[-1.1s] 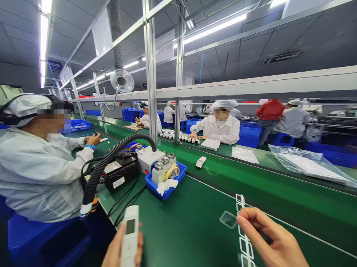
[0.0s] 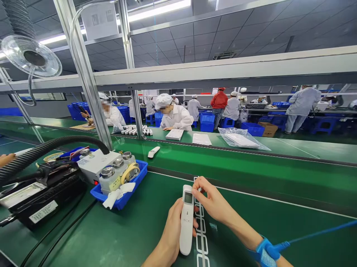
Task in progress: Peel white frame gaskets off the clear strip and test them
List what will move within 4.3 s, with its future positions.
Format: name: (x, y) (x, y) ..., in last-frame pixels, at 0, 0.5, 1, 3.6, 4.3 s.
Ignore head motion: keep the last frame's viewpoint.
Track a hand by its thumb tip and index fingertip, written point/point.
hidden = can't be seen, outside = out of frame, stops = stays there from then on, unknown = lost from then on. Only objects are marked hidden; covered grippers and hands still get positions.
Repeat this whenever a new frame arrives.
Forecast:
clear strip of white gaskets: (201, 226) (201, 226) (201, 226) (201, 226) (192, 217)
white handheld thermometer: (187, 219) (188, 221) (187, 220) (212, 160) (212, 160)
left hand: (185, 195)/(193, 204) (186, 197)/(194, 205) (191, 202)/(194, 205) (188, 188)/(184, 184) (194, 189)/(190, 189)
right hand: (194, 187)/(196, 195) (193, 189)/(195, 198) (195, 193)/(193, 202) (207, 177)/(207, 178) (198, 184)/(194, 184)

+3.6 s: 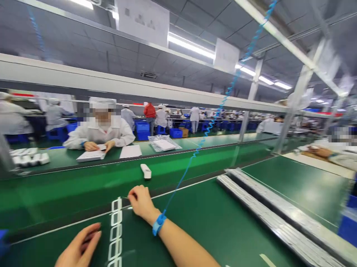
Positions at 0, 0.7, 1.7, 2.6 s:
clear strip of white gaskets: (116, 234) outside outside outside
left hand: (98, 231)/(96, 226) (100, 231)/(98, 233) (100, 235)/(99, 235) (99, 238)/(101, 236)
right hand: (128, 198)/(127, 201) (111, 217)/(106, 220) (104, 222)/(103, 230) (100, 229)/(98, 236)

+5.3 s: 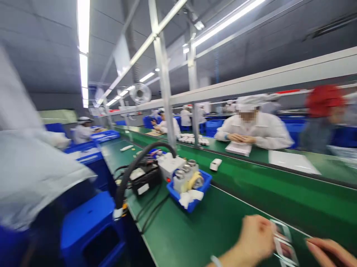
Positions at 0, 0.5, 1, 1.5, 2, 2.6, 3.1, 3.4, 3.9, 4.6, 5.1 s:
clear strip of white gaskets: (286, 248) (287, 254) (289, 259) outside outside outside (303, 262) (310, 266) stops
white frame gasket: hidden hidden (282, 233) (287, 236) (290, 239) (290, 235) (339, 230) (332, 229) (331, 230) (325, 230) (326, 230)

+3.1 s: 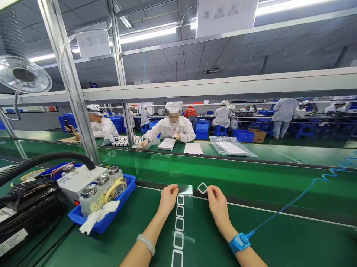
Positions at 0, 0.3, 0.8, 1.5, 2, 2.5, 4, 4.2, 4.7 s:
left hand: (180, 187)/(180, 186) (173, 207)/(174, 196) (174, 222)/(178, 202) stops

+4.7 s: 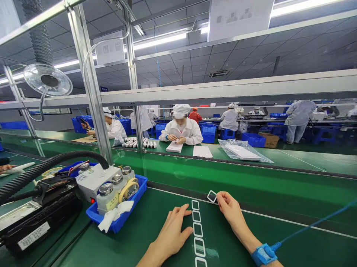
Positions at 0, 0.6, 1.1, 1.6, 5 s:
left hand: (191, 228)/(189, 204) (190, 229)/(189, 204) (189, 234)/(190, 207) (190, 226)/(189, 203) outside

